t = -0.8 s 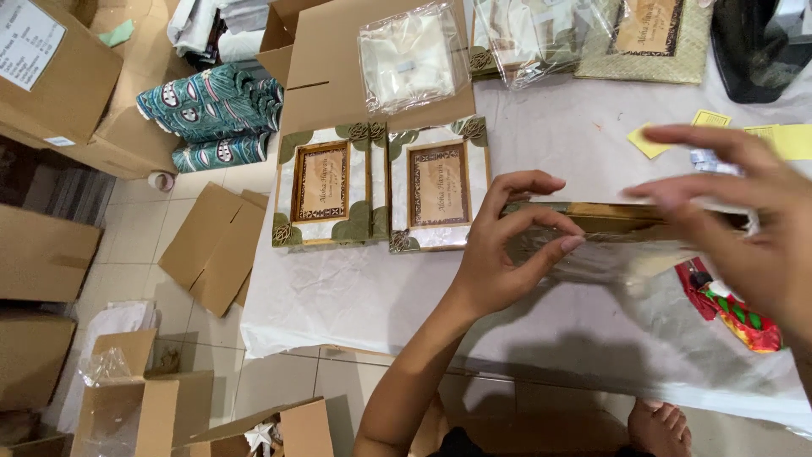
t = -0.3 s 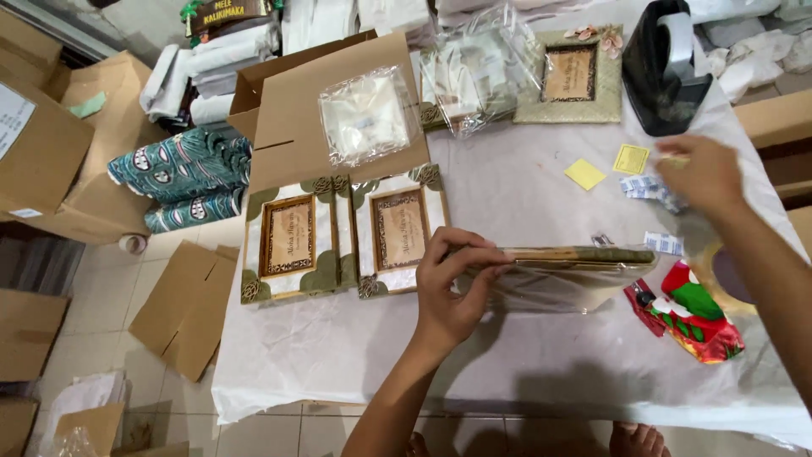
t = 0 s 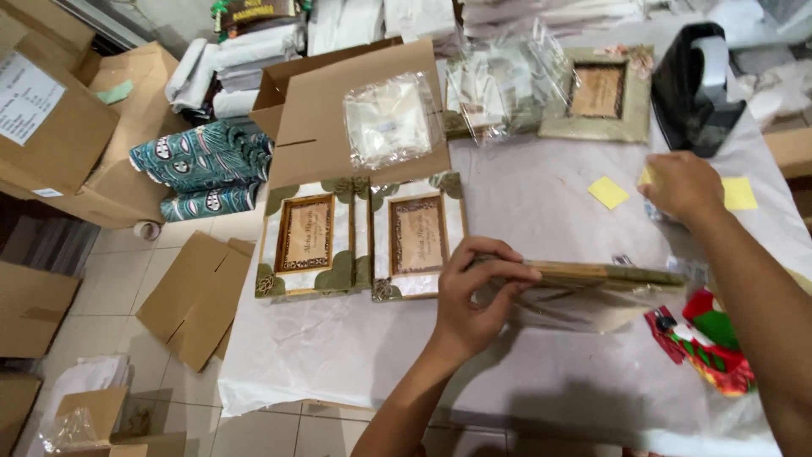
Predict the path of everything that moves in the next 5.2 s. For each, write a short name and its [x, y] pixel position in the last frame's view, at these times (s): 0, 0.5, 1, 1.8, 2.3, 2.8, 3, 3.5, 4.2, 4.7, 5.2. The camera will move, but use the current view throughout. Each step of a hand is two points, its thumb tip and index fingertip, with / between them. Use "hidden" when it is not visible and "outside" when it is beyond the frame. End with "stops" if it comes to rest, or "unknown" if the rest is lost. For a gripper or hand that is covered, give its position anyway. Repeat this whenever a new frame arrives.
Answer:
picture frame in clear plastic bag: [594, 287] [595, 283] [577, 291] [583, 282] [621, 249] [508, 304] [510, 301] [510, 307] [512, 309] [512, 309] [505, 303]
yellow printed paper tags: [648, 175] [678, 135] [551, 272] [595, 261] [609, 258] [506, 288] [510, 285] [510, 290] [536, 303] [538, 333] [546, 329]
left hand: [521, 272]/[533, 273] [532, 272]/[532, 268] [536, 284]/[538, 277] [537, 285]/[533, 266] [447, 297]/[425, 261] [436, 299]/[431, 281] [438, 292]/[429, 275] [434, 291]/[427, 274] [436, 292]/[429, 272] [437, 292]/[428, 274] [429, 296]/[420, 280]
right hand: [640, 185]/[648, 155] [666, 124]/[663, 124] [553, 258]/[573, 240] [558, 295]/[555, 253] [708, 208]/[710, 213] [581, 293]/[588, 292] [581, 294]/[588, 297] [577, 334]/[548, 295] [583, 355]/[556, 313] [581, 376]/[557, 347] [567, 352]/[567, 340]

